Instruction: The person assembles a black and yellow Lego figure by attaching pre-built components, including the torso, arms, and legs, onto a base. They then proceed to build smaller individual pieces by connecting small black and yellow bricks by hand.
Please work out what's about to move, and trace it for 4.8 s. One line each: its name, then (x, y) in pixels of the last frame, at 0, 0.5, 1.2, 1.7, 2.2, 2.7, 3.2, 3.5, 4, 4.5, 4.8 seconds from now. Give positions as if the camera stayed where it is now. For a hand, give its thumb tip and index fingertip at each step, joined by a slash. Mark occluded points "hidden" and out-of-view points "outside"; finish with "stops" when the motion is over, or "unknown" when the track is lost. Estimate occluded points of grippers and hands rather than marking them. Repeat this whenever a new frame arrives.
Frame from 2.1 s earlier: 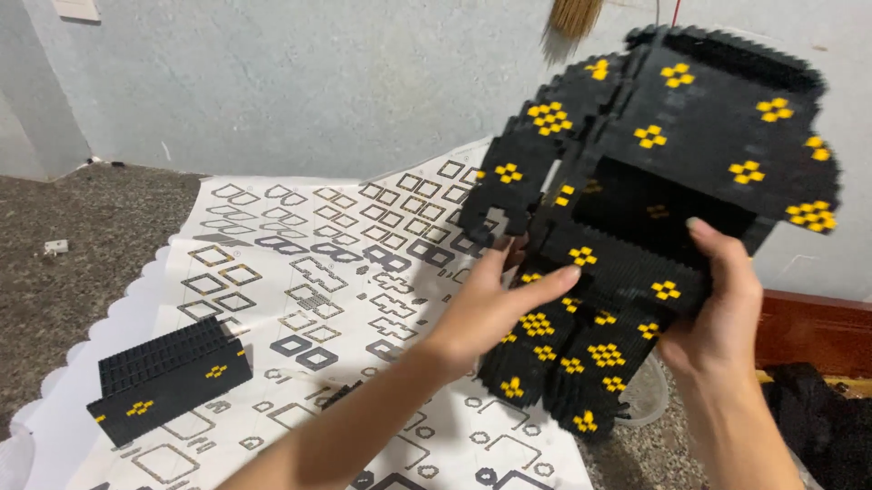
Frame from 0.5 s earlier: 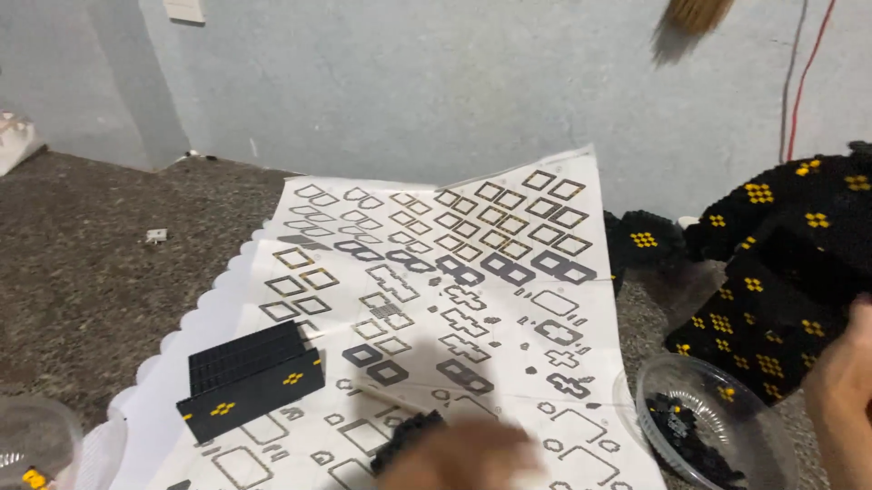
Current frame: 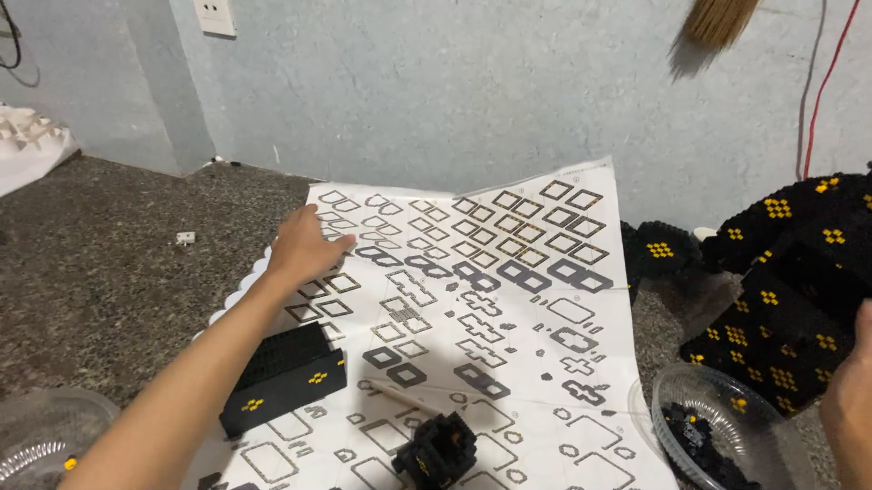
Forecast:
printed instruction sheet: (456, 365) (460, 362) (467, 342) (465, 309) (452, 316) (447, 375) (448, 369) (444, 367) (434, 379) stops
black brick drawer box: (283, 378) (283, 378) (283, 378) (283, 378) (283, 378) (358, 375) (347, 346) (283, 327) (264, 388) (253, 410) (253, 410)
left hand: (355, 237)/(310, 207) (333, 192)/(312, 199) (359, 110)/(360, 102) (368, 102)/(350, 71) (336, 277)/(338, 226) (346, 420)/(363, 320) (318, 390)/(348, 331) (277, 385)/(287, 322) (254, 460)/(287, 373) outside/(303, 388) outside/(304, 400)

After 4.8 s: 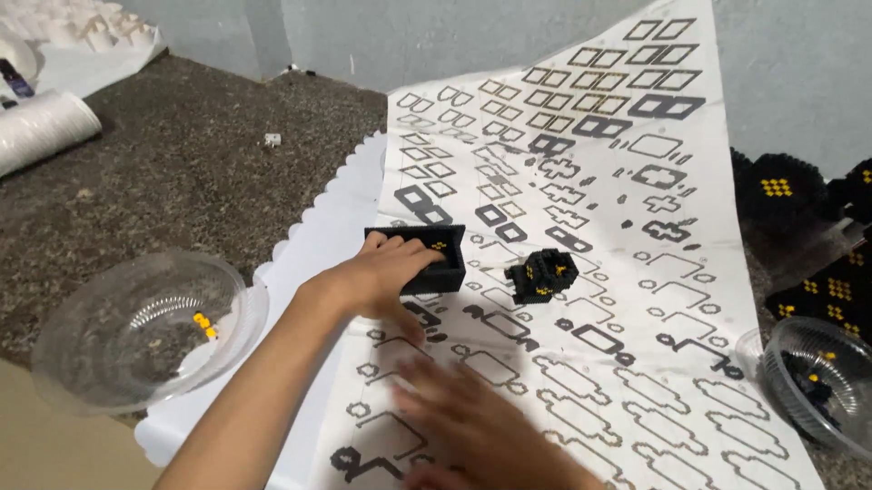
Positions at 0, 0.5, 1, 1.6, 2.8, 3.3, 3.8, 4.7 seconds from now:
black brick drawer box: (420, 259) (418, 256) (424, 255) (441, 268) stops
left hand: (422, 344)/(443, 261) (427, 330)/(439, 261) (430, 325)/(448, 257) (621, 486)/(627, 414) (496, 234)/(504, 221) (495, 246)/(501, 225) (501, 248)/(508, 232) (553, 299)/(555, 287)
right hand: (406, 478)/(395, 395) outside/(374, 407) (591, 398)/(574, 358) (832, 403)/(817, 367) (789, 375)/(796, 367) unknown

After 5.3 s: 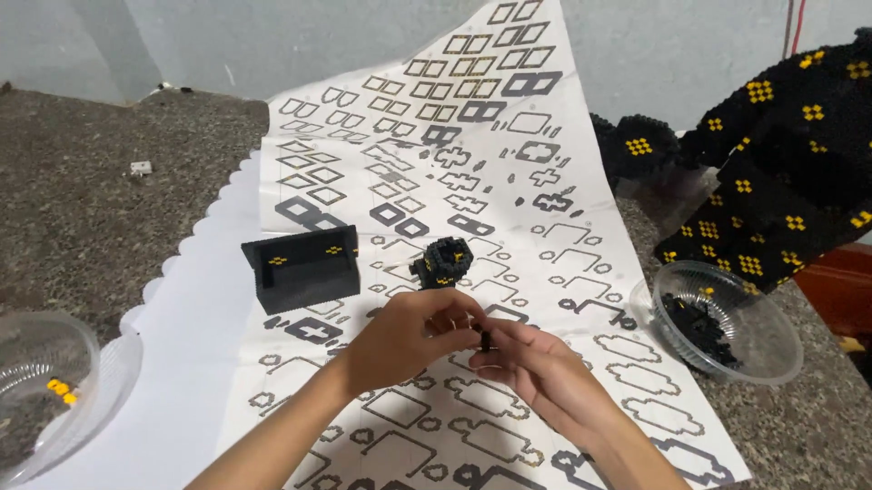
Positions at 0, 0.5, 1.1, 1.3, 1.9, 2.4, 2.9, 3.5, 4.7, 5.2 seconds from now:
small black brick piece: (484, 339) (503, 324) (487, 344) (482, 349) (482, 353) (488, 349) stops
left hand: (478, 334)/(486, 326) (389, 258)/(390, 244) (378, 253)/(388, 234) (399, 273)/(403, 252) (489, 338)/(491, 331) (493, 337)/(497, 324) stops
right hand: (496, 337)/(472, 325) (508, 337)/(495, 319) (497, 345)/(474, 344) (492, 351)/(468, 345) (489, 360)/(469, 357) (498, 356)/(478, 357) stops

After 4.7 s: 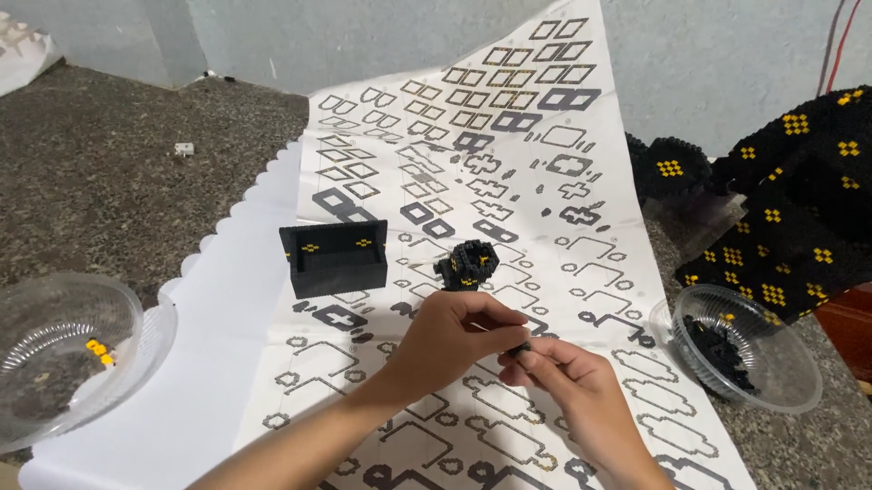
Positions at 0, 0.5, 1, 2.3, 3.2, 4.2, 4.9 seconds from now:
white stick tool: (420, 267) (420, 267) (420, 267) (420, 267) hidden (461, 378) (454, 379)
small black brick piece: (518, 350) (519, 349) (518, 351) (515, 352) (477, 377) stops
left hand: (524, 336)/(526, 327) (527, 335)/(528, 327) (527, 336)/(529, 328) (516, 335)/(511, 332) (406, 279)/(428, 266) (425, 393)/(419, 444) (410, 417)/(393, 452)
right hand: (525, 355)/(505, 356) (527, 357)/(506, 355) (526, 356)/(506, 357) (518, 357)/(500, 356) (490, 371)/(480, 369) (483, 388)/(491, 330) (479, 389)/(489, 327)

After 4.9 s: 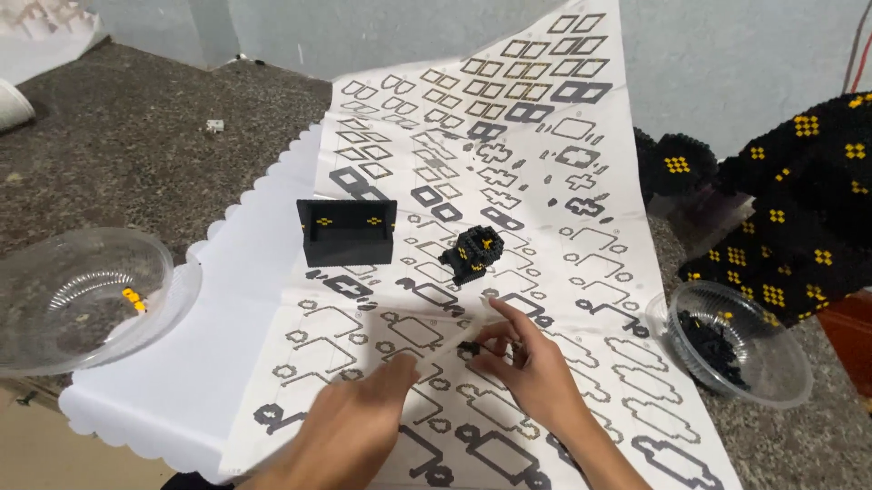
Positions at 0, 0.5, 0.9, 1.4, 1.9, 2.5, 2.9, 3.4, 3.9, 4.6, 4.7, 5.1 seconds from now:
white stick tool: (447, 346) (448, 359) (468, 348) (459, 351) (462, 356) (456, 359) (461, 360) (450, 357) (452, 346) (457, 344) (449, 353) (439, 335)
small black brick piece: (469, 348) (469, 352) (475, 355) (474, 353) (478, 352) (478, 350) (474, 347) (473, 351) (472, 350) (474, 348) (476, 350) (520, 337)
left hand: (405, 377)/(387, 406) (403, 406)/(416, 398) (419, 412)/(425, 400) (414, 406)/(423, 384) (406, 404)/(421, 382) (412, 397)/(422, 379) (403, 403)/(425, 380) (413, 407)/(425, 380) (392, 405)/(414, 379) (397, 407)/(416, 375) (395, 405)/(414, 383) (393, 371)/(397, 356)
right hand: (473, 361)/(486, 306) (474, 363)/(485, 307) (474, 362)/(484, 309) (475, 365)/(486, 309) (478, 364)/(485, 311) (480, 363)/(487, 310) (479, 365)/(487, 313) (479, 362)/(486, 311) (477, 362)/(486, 314) (475, 364)/(488, 316) (475, 364)/(486, 316) (509, 348)/(507, 327)

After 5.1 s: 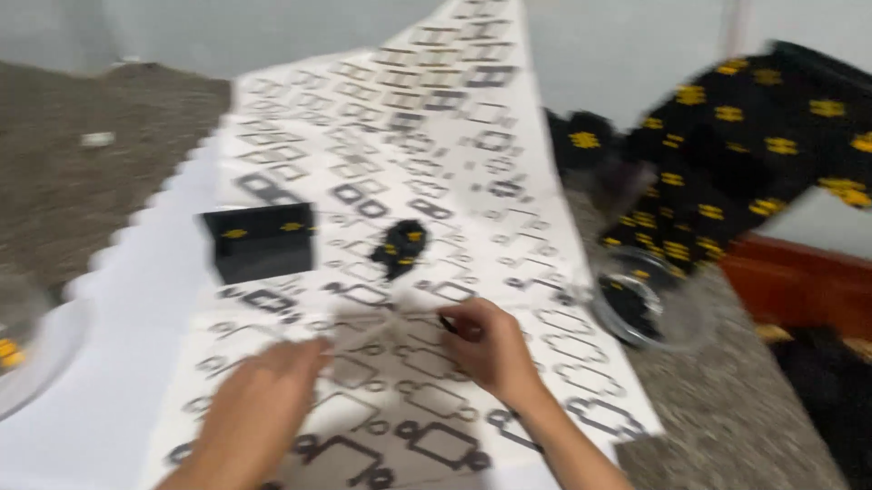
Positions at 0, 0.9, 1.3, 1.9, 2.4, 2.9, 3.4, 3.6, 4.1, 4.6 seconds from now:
small black brick piece: (451, 323) (451, 294) (445, 289) (455, 302) (458, 318) (455, 307) stops
tiny black brick: hidden hidden hidden (589, 248) (476, 295) (478, 295) (475, 301) stops
left hand: (320, 378)/(326, 361) (457, 307)/(459, 296) (452, 303)/(453, 294) (458, 315)/(464, 300) (462, 324)/(465, 314) (458, 315)/(459, 308) (466, 319)/(464, 307) (464, 317)/(462, 309) (467, 318)/(463, 312) (467, 317)/(462, 316)
right hand: (441, 335)/(437, 314) (661, 273)/(642, 262) (658, 304)/(629, 286) (596, 259)/(592, 245) (479, 307)/(473, 291) (485, 306)/(481, 290) (484, 311)/(479, 296) stops

